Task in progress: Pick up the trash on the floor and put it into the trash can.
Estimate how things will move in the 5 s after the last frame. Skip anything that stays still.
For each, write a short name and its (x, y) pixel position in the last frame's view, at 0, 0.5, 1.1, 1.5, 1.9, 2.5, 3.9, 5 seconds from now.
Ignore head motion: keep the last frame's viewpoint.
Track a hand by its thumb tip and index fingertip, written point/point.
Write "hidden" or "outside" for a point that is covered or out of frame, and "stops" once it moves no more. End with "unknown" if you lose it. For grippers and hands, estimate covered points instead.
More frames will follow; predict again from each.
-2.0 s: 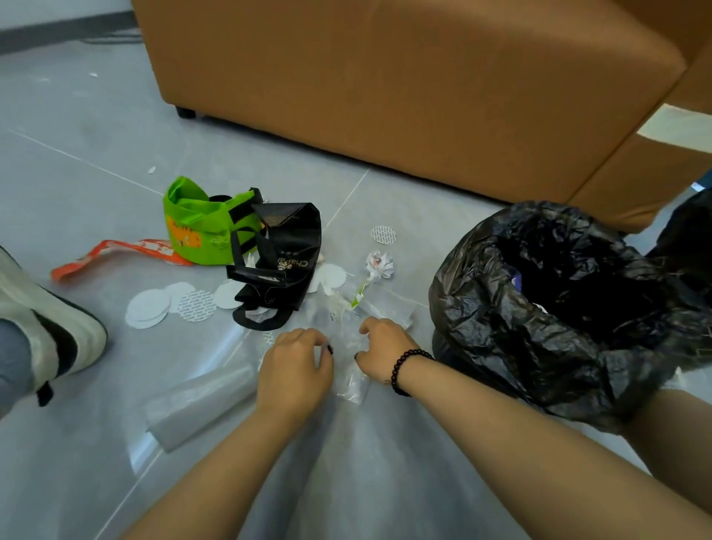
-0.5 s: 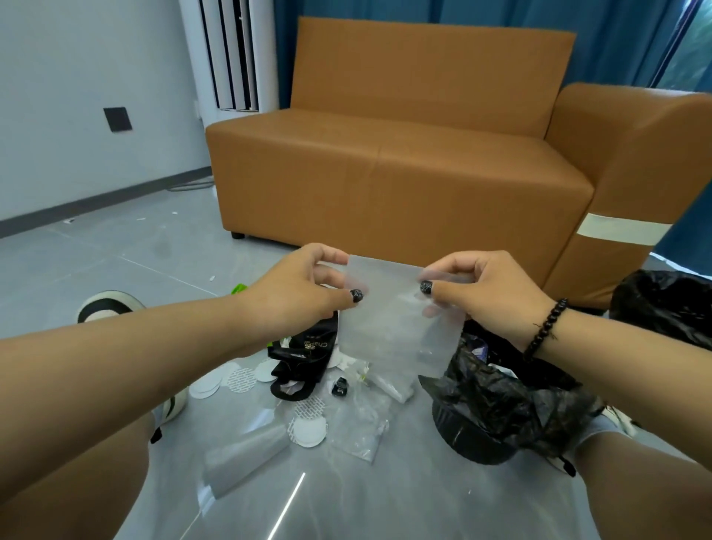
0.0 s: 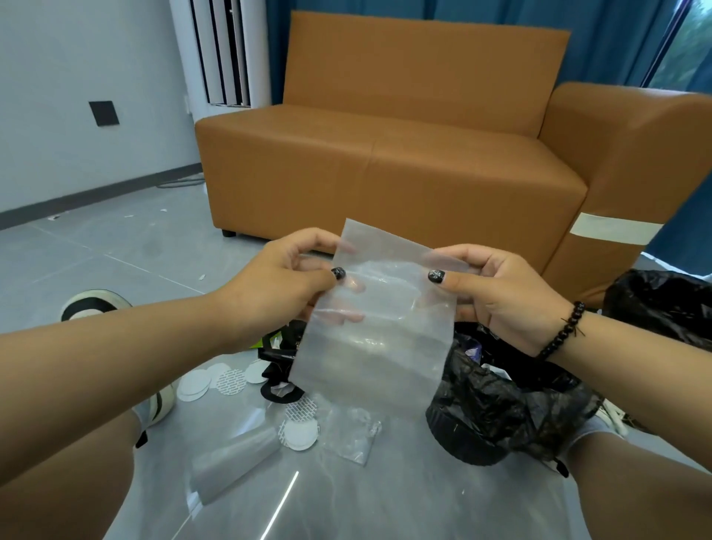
translucent plastic bag: (378, 321) (384, 333) (387, 344) (399, 370) (386, 376) (386, 381) (395, 374) (389, 361)
left hand: (345, 273)/(359, 256) (313, 278)/(342, 278) (360, 309)/(360, 278) (357, 335)/(364, 324) (370, 352)/(370, 330) (371, 340)/(380, 332) (379, 357)/(378, 359) (386, 355)/(381, 346)
right hand: (434, 284)/(421, 264) (443, 278)/(419, 263) (437, 325)/(425, 293) (441, 320)/(430, 312) (436, 339)/(419, 334) (423, 338)/(411, 325) (435, 338)/(414, 320) (432, 342)/(416, 317)

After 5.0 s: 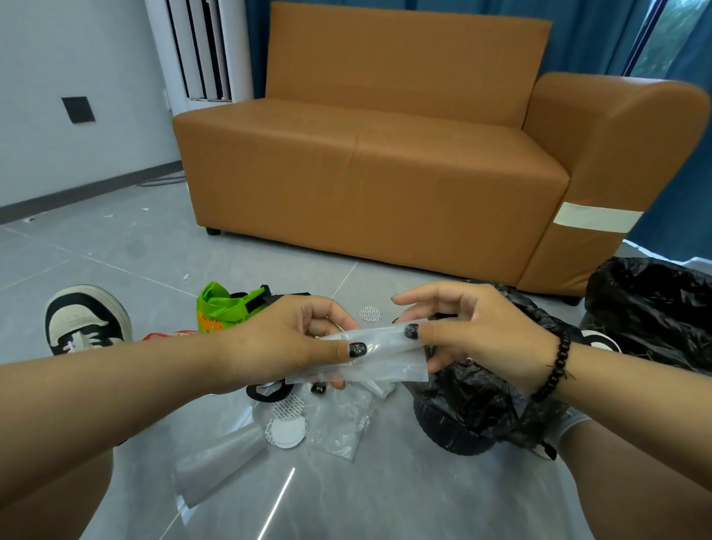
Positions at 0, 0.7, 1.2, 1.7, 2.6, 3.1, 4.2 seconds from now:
translucent plastic bag: (367, 355) (375, 318) (365, 321) (436, 288) (498, 330) (476, 368) (481, 377)
black trash can with black liner: (489, 390) (489, 390) (489, 390) (489, 390) (496, 363) (496, 390) (506, 379)
left hand: (363, 349)/(359, 341) (376, 330)/(361, 344) (373, 328)/(368, 332) (435, 297)/(432, 297) (452, 347)/(447, 352) (441, 384)/(432, 365) (450, 349)/(445, 352)
right hand: (411, 334)/(394, 310) (426, 313)/(414, 250) (402, 340)/(401, 252) (462, 282)/(464, 243) (511, 312)/(514, 299) (484, 348)/(483, 341) (492, 371)/(481, 348)

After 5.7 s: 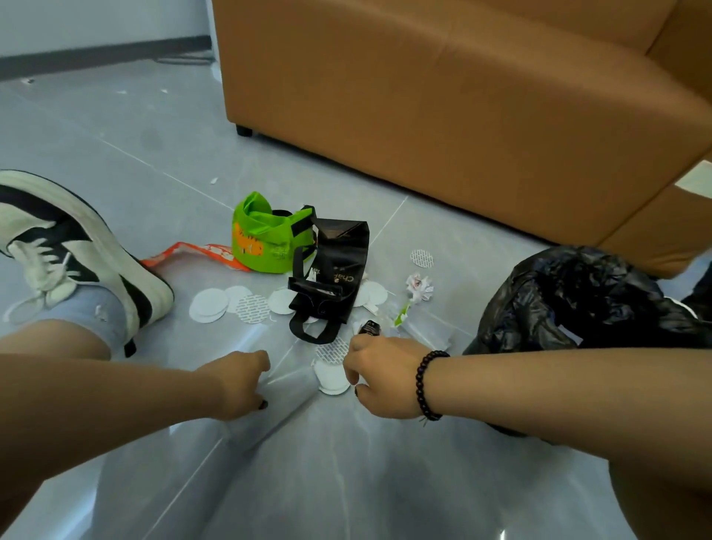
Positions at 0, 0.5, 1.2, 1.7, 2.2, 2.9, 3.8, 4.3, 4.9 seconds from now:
translucent plastic bag: (270, 404) (343, 350) (499, 315) (494, 243) (478, 224) (526, 269) (554, 229) (601, 241) (516, 268)
left hand: (269, 402)/(266, 363) (347, 324)/(339, 302) (550, 249)/(530, 293) (504, 253)/(505, 259) (542, 143)/(566, 219) (554, 224)/(560, 238) (547, 222)/(566, 209) (570, 253)/(652, 237) (522, 274)/(537, 209)
right hand: (363, 381)/(358, 380) (411, 381)/(395, 329) (664, 305)/(650, 323) (678, 164)/(695, 231) (611, 265)/(536, 200) (627, 246)/(606, 199) outside/(645, 232) outside (641, 299)/(618, 240)

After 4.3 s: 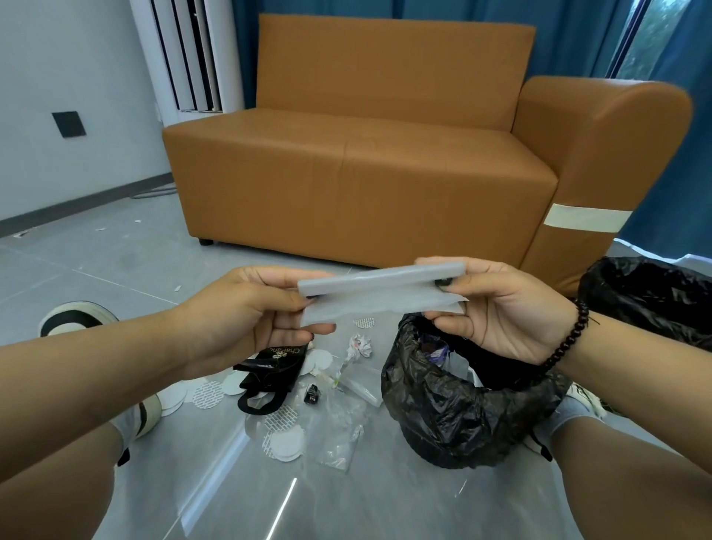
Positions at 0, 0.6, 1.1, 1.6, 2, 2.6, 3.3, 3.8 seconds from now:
translucent plastic bag: (382, 293) (359, 318) (362, 316) (399, 304) (460, 298) (475, 355) (469, 416) (466, 424)
black trash can with black liner: (469, 395) (469, 395) (469, 395) (469, 395) (469, 395) (479, 388) (506, 440) (503, 438)
left hand: (315, 309)/(343, 294) (320, 324)/(329, 282) (302, 317)/(331, 315) (378, 329)/(369, 305) (436, 337)/(438, 315) (442, 361)/(435, 335) (459, 469)/(456, 378) (461, 463)/(450, 371)
right hand: (453, 296)/(416, 273) (398, 325)/(386, 291) (417, 319)/(395, 312) (431, 294)/(435, 278) (479, 278)/(486, 261) (480, 334)/(483, 320) (459, 395)/(461, 376) (454, 402)/(464, 393)

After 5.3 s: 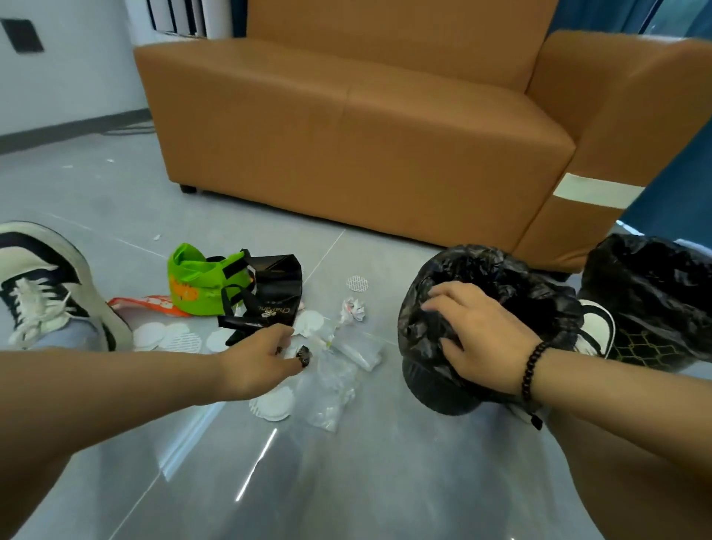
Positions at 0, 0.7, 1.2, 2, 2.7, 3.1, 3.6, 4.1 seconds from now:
clear zip bag: (358, 347) (345, 345) (353, 339) (399, 319) (385, 278) (411, 257) (364, 238) (357, 261)
black trash can with black liner: (484, 328) (502, 364) stops
left hand: (307, 359)/(297, 331) (281, 390)/(279, 364) (285, 375)/(284, 351) (385, 296)/(377, 288) (376, 212)/(349, 230) (355, 248)/(350, 243) (307, 178)/(337, 207) (313, 195)/(324, 199)
right hand: (442, 333)/(419, 303) (358, 366)/(349, 342) (355, 339)/(355, 321) (429, 277)/(416, 269) (441, 276)/(436, 225) (470, 202)/(442, 206) (429, 202)/(387, 227) (449, 206)/(422, 201)

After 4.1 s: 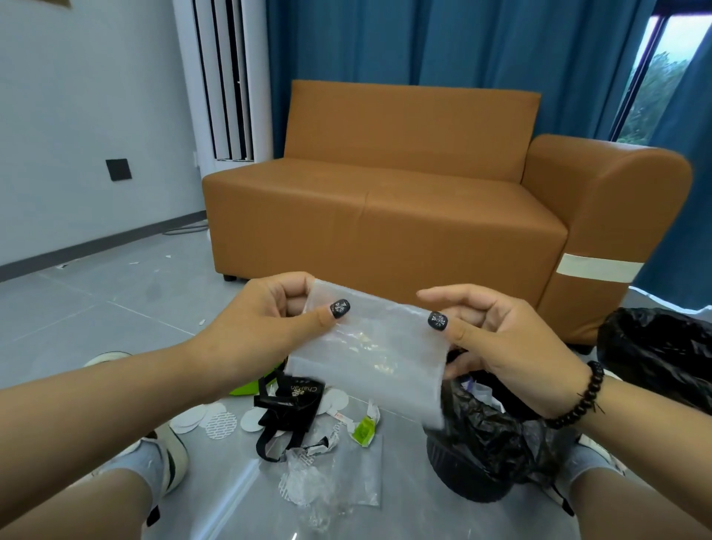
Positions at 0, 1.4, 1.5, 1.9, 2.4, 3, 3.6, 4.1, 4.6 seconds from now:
clear zip bag: (373, 351) (408, 327) (414, 322) (401, 348) (397, 346) (387, 369) (446, 340) (507, 347) (526, 368)
black trash can with black liner: (495, 436) (495, 436) (495, 436) (495, 436) (495, 436) (495, 436) (495, 436) (495, 436) (509, 397)
left hand: (341, 310)/(348, 310) (355, 324)/(344, 316) (356, 324)/(356, 319) (328, 325)/(357, 343) (343, 339)/(366, 325) (371, 359)/(379, 350) (427, 336)/(430, 339) (455, 338)/(465, 366) (474, 396)/(478, 417)
right hand: (429, 317)/(415, 308) (463, 316)/(426, 328) (473, 319)/(434, 312) (456, 337)/(443, 349) (446, 349)/(433, 338) (446, 359)/(429, 362) (490, 333)/(482, 313) (534, 328)/(538, 319) (533, 341)/(528, 332)

